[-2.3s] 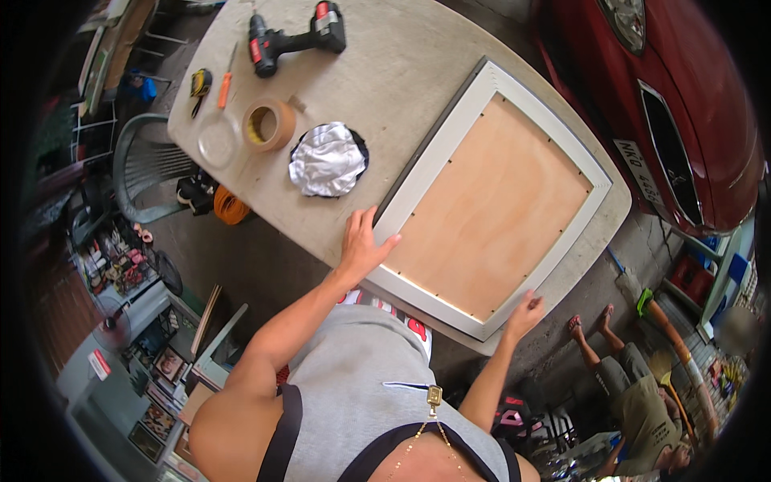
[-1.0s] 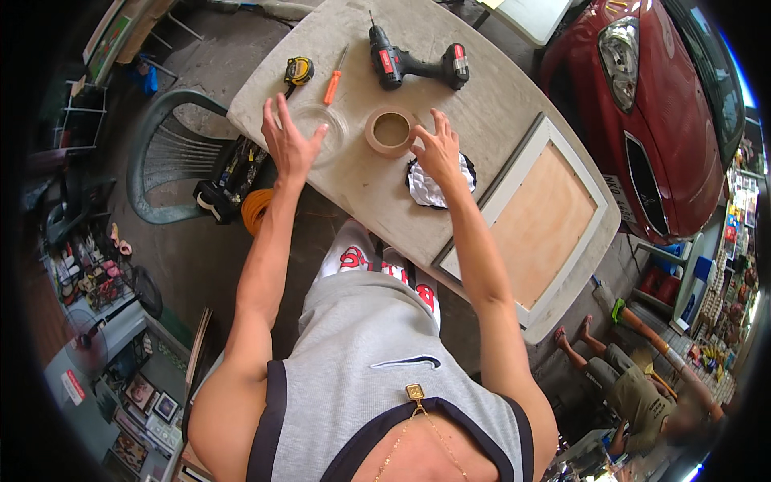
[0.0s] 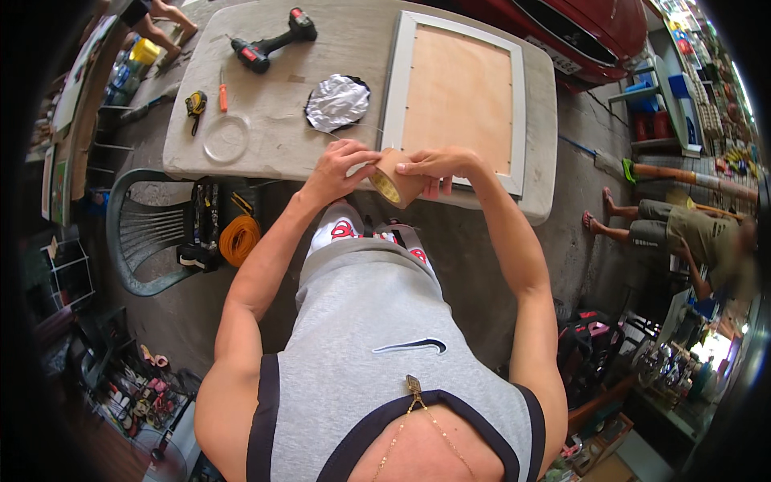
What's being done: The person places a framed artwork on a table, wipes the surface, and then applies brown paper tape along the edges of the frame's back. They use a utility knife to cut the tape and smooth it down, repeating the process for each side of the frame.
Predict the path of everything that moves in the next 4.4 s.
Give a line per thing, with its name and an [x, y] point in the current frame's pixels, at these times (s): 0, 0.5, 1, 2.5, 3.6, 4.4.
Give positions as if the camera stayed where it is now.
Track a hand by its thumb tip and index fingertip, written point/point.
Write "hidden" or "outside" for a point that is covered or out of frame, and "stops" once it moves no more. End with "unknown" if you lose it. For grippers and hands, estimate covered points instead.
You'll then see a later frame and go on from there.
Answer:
roll of brown paper tape: [398, 178] [416, 202] [446, 244] [343, 97] [344, 106] [343, 104]
left hand: [370, 170]/[375, 156] [368, 174]/[369, 145] [434, 242]/[436, 233] [328, 87]/[331, 107] [335, 100]/[340, 113] [336, 98]/[344, 108]
right hand: [396, 169]/[405, 176] [425, 200]/[426, 203] [459, 244]/[451, 242] [408, 118]/[412, 118] [424, 52]/[429, 54] [414, 160]/[416, 157]

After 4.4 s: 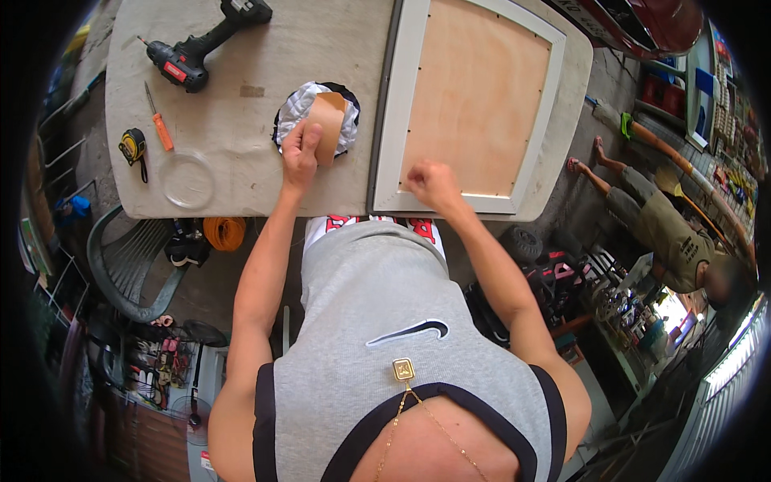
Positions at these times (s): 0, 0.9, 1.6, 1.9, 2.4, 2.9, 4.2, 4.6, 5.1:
roll of brown paper tape: [324, 128] [323, 125] [331, 129] [331, 126] [330, 126] [370, 231] [390, 219] [401, 123] [404, 121]
left hand: [314, 125]/[324, 127] [311, 121]/[322, 114] [324, 130]/[306, 98] [328, 127]/[307, 91] [340, 139]/[331, 89] [355, 202]/[355, 198] [376, 22]/[367, 13] outside outside
right hand: [410, 175]/[412, 170] [422, 185]/[429, 181] [442, 18]/[445, 1] [440, 12]/[441, 4] [374, 123]/[385, 99] [371, 258]/[371, 238] [375, 231]/[378, 224] [390, 136]/[389, 131] [395, 133]/[395, 131]

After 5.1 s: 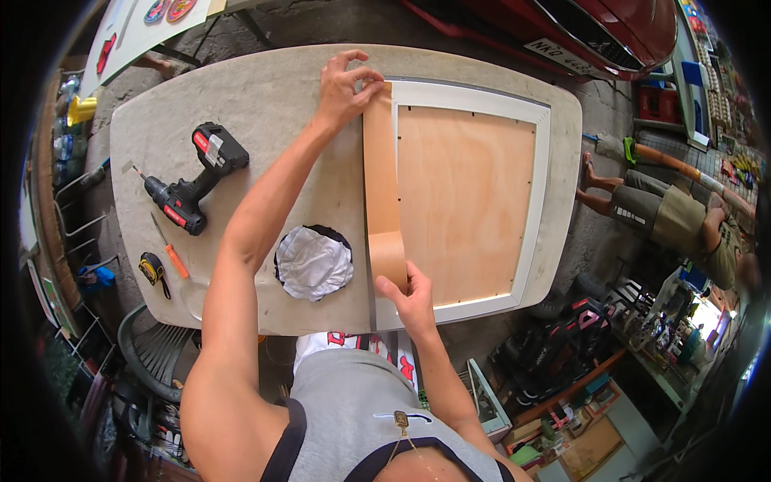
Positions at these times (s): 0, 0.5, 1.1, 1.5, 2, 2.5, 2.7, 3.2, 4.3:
roll of brown paper tape: [388, 261] [387, 268] [386, 270] [386, 271] [384, 273] [385, 273] [385, 273] [386, 271] [379, 337]
left hand: [380, 85]/[378, 77] [381, 85]/[380, 83] [377, 87]/[377, 83] [378, 87]/[377, 84] [377, 88]/[378, 85] [377, 88]/[378, 85] [378, 87]/[378, 85] [376, 88]/[378, 86] [435, 62]/[428, 32]
right hand: [379, 279]/[382, 270] [374, 289]/[380, 273] [372, 295]/[380, 276] [371, 296]/[379, 278] [370, 300]/[378, 280] [371, 300]/[379, 281] [371, 300]/[379, 281] [373, 296]/[379, 281] [362, 340]/[396, 308]

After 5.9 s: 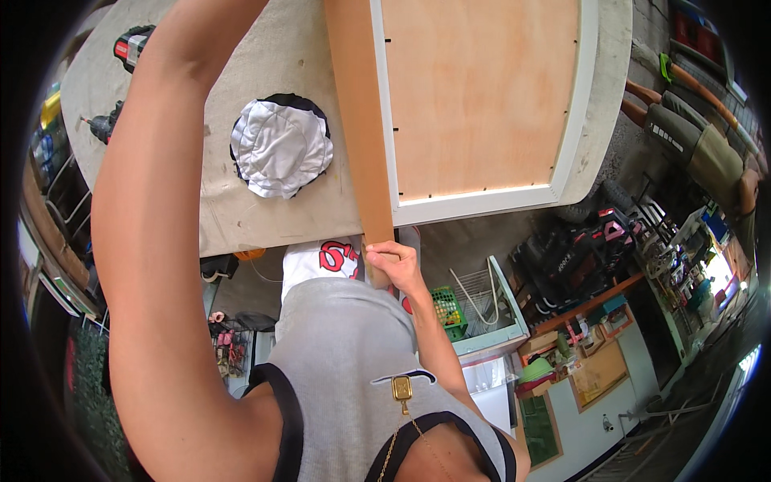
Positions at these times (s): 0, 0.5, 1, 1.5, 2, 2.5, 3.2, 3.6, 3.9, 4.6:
right hand: [368, 257]/[367, 251] [371, 256]/[370, 250] [372, 250]/[370, 248] [391, 223]/[372, 242] [390, 220]/[372, 239] [390, 214]/[373, 231] [399, 219]/[386, 213] [377, 32]/outside outside outside

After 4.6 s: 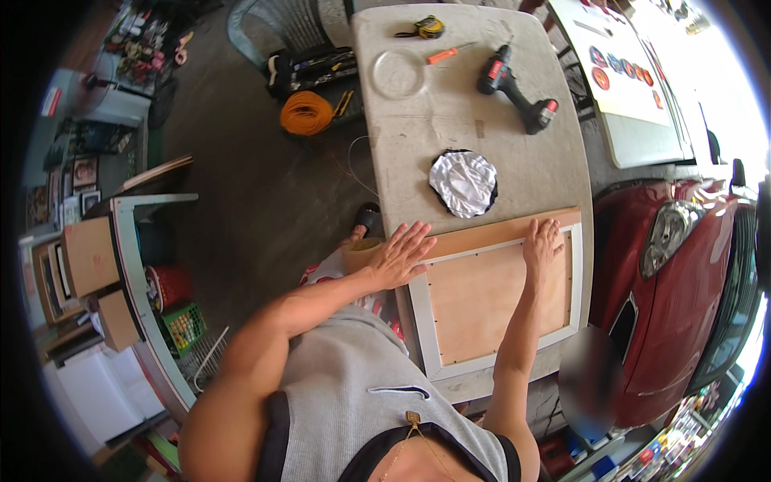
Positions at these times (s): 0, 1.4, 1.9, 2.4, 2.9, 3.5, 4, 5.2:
roll of brown paper tape: [361, 254] [366, 248] [363, 269] [355, 247] [351, 253] [355, 261] [354, 261] [517, 334]
yellow utility knife: [345, 102] [301, 126] [349, 295] [362, 207] [389, 216] [391, 220] [388, 204] [396, 330]
left hand: [427, 269]/[435, 237] [308, 118]/[307, 117] [339, 272]/[353, 266] [364, 245]/[367, 250] [365, 251]/[362, 248] [364, 262]/[354, 257] [364, 256]/[356, 253] [514, 314]/[526, 319]
right hand: [533, 221]/[553, 221] [395, 228]/[410, 237] [332, 279]/[354, 291] [365, 202]/[358, 213] [396, 216]/[386, 227] [400, 219]/[388, 233] [398, 204]/[386, 217] [408, 327]/[398, 325]

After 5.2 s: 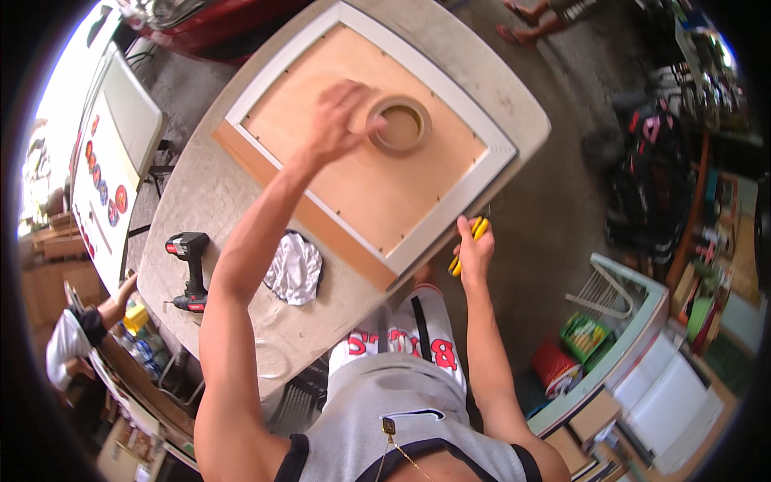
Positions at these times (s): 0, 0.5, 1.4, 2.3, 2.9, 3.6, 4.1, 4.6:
white picture frame with plywood back: [361, 142] [362, 134] [382, 140] [381, 148] stops
yellow utility knife: [471, 243] [478, 237] [481, 41] [441, 73] [476, 82] stops
left hand: [372, 111]/[368, 90] [282, 67]/[259, 85] [295, 210]/[286, 238] [381, 287]/[378, 285] [377, 279]/[373, 281] [493, 149]/[483, 144] [447, 186]/[442, 183] [365, 286]/[361, 285]
right hand: [463, 217]/[467, 225] [458, 226]/[469, 224] [464, 59]/[476, 54] [437, 78]/[442, 58] [497, 92]/[503, 90] [489, 92]/[493, 90] [492, 94]/[495, 89] [502, 94]/[506, 87]

